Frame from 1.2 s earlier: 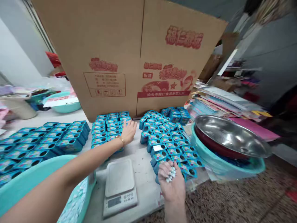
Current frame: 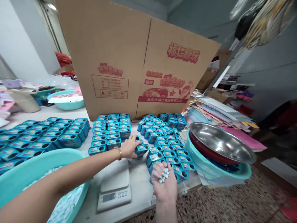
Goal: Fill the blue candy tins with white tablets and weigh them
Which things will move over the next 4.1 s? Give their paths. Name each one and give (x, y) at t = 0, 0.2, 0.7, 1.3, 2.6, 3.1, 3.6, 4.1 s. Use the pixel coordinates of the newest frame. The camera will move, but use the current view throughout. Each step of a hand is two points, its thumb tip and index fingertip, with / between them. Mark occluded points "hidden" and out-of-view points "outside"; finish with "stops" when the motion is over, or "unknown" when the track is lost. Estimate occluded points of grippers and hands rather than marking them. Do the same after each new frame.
handful of white tablets: (164, 175) (160, 177) (162, 182) (149, 176) (127, 156) (142, 152) (154, 162) (150, 162)
blue candy tin: (138, 140) (135, 140) (131, 137) (111, 169) (114, 165) (111, 166) (110, 166) (115, 166)
left hand: (137, 158)/(142, 143) (131, 158)/(141, 139) (130, 140)/(134, 133) (104, 177)/(108, 152) (114, 174)/(117, 155) (111, 178)/(114, 153) (104, 172)/(110, 157) (110, 169)/(120, 166)
right hand: (166, 162)/(167, 168) (162, 162)/(162, 168) (162, 169)/(166, 174) (149, 163)/(151, 167) (132, 143)/(130, 149) (142, 144)/(143, 149) (155, 153)/(156, 157) (151, 153)/(152, 158)

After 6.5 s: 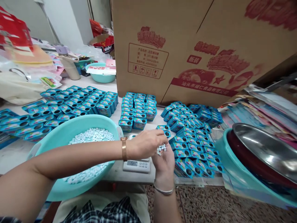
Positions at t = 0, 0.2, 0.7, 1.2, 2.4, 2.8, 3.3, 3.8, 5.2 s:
handful of white tablets: (161, 149) (163, 150) (188, 160) (194, 166) (177, 160) (180, 157) (169, 140) (160, 134) (168, 135)
blue candy tin: (134, 138) (141, 131) (155, 115) (153, 118) stops
blue candy tin: (163, 128) (163, 128) (163, 128) (163, 128) (143, 147) (142, 142) stops
blue candy tin: (166, 134) (166, 134) (166, 134) (166, 134) (145, 140) (116, 139) (102, 141) stops
left hand: (162, 145)/(165, 146) (161, 138)/(162, 138) (156, 121)/(157, 115) (166, 128)/(167, 117) (137, 153)/(150, 146) (111, 147)/(119, 135) (102, 145)/(109, 134) (129, 147)/(132, 127) (138, 141)/(141, 129)
right hand: (164, 139)/(165, 140) (166, 141)/(168, 142) (193, 152)/(195, 154) (199, 158)/(201, 161) (179, 151)/(181, 153) (181, 148)/(183, 150) (171, 132)/(171, 135) (166, 124)/(164, 129) (172, 126)/(170, 131)

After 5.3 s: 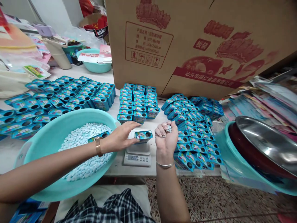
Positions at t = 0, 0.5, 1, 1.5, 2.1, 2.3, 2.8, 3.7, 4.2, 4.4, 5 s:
handful of white tablets: (168, 129) (159, 128) (162, 127) (167, 128) (179, 133) (179, 134) (170, 129) (175, 131) (203, 147) (211, 152) (186, 150)
blue candy tin: (143, 136) (143, 136) (143, 137) (144, 137) (144, 137) (144, 137) (143, 137) (145, 137) (155, 115) stops
left hand: (139, 140)/(142, 125) (138, 136)/(139, 133) (140, 135)/(139, 135) (146, 134)/(144, 134) (148, 139)/(153, 134) (144, 134)/(148, 132) (141, 134)/(143, 125) (145, 142)/(148, 133) (159, 119)/(163, 112) (166, 135)/(169, 128) (168, 137)/(167, 133)
right hand: (173, 120)/(170, 125) (167, 118)/(161, 123) (169, 118)/(164, 123) (172, 118)/(168, 124) (184, 125)/(181, 130) (184, 124)/(181, 130) (174, 120)/(171, 125) (179, 122)/(176, 127) (208, 139)/(206, 144) (215, 143)/(214, 148) (193, 142)/(191, 146)

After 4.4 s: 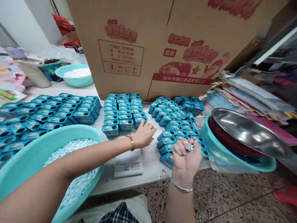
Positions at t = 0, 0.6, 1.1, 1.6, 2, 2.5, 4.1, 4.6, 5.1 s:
handful of white tablets: (191, 148) (170, 151) (150, 147) (153, 146) (155, 146) (152, 138) (146, 133) (170, 140) (194, 158)
blue candy tin: (81, 155) (81, 155) (79, 164) (89, 144) (129, 147) (127, 145) hidden (130, 144) (145, 125)
left hand: (153, 138)/(155, 131) (156, 140)/(155, 137) (106, 150)/(105, 132) (94, 150)/(93, 138) (131, 151)/(132, 134) (99, 154)/(87, 129) (145, 139)/(144, 142) (136, 146)/(137, 137) (149, 126)/(153, 120)
right hand: (193, 139)/(192, 144) (175, 141)/(174, 146) (150, 139)/(152, 141) (154, 139)/(154, 138) (158, 138)/(156, 139) (153, 131)/(152, 133) (147, 126)/(144, 129) (173, 133)/(172, 137) (196, 150)/(196, 153)

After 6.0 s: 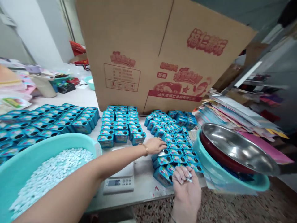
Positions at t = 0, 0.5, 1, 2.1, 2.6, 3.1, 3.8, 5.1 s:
handful of white tablets: (189, 178) (190, 181) (163, 165) (137, 142) (133, 143) (162, 155) (132, 146) (142, 147)
blue candy tin: (161, 149) (157, 144) (119, 156) (114, 152) (122, 152) (115, 152) (121, 154) (118, 154)
left hand: (167, 147)/(167, 146) (155, 147)/(161, 139) (116, 159)/(121, 139) (116, 158)/(119, 138) (126, 158)/(129, 145) (105, 158)/(107, 134) (123, 161)/(126, 145) (113, 154)/(116, 148)
right hand: (189, 168)/(192, 173) (187, 170)/(192, 174) (163, 156)/(165, 160) (141, 133)/(138, 137) (138, 133)/(136, 136) (164, 145)/(164, 147) (140, 134)/(135, 139) (146, 138)/(143, 141)

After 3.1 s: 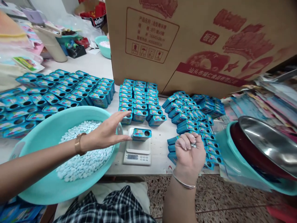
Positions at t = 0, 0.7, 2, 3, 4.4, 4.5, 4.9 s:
handful of white tablets: (193, 145) (160, 130) (169, 133) (174, 133) (179, 140) (172, 134) (177, 133)
left hand: (130, 139)/(132, 112) (145, 142)/(148, 126) (137, 134)/(139, 129) (139, 133)/(137, 130) (146, 141)/(150, 126) (145, 141)/(149, 127) (144, 140)/(148, 129)
right hand: (197, 134)/(198, 138) (172, 119)/(164, 123) (175, 124)/(172, 127) (179, 125)/(178, 129) (184, 132)/(181, 135) (178, 126)/(173, 129) (182, 124)/(177, 127)

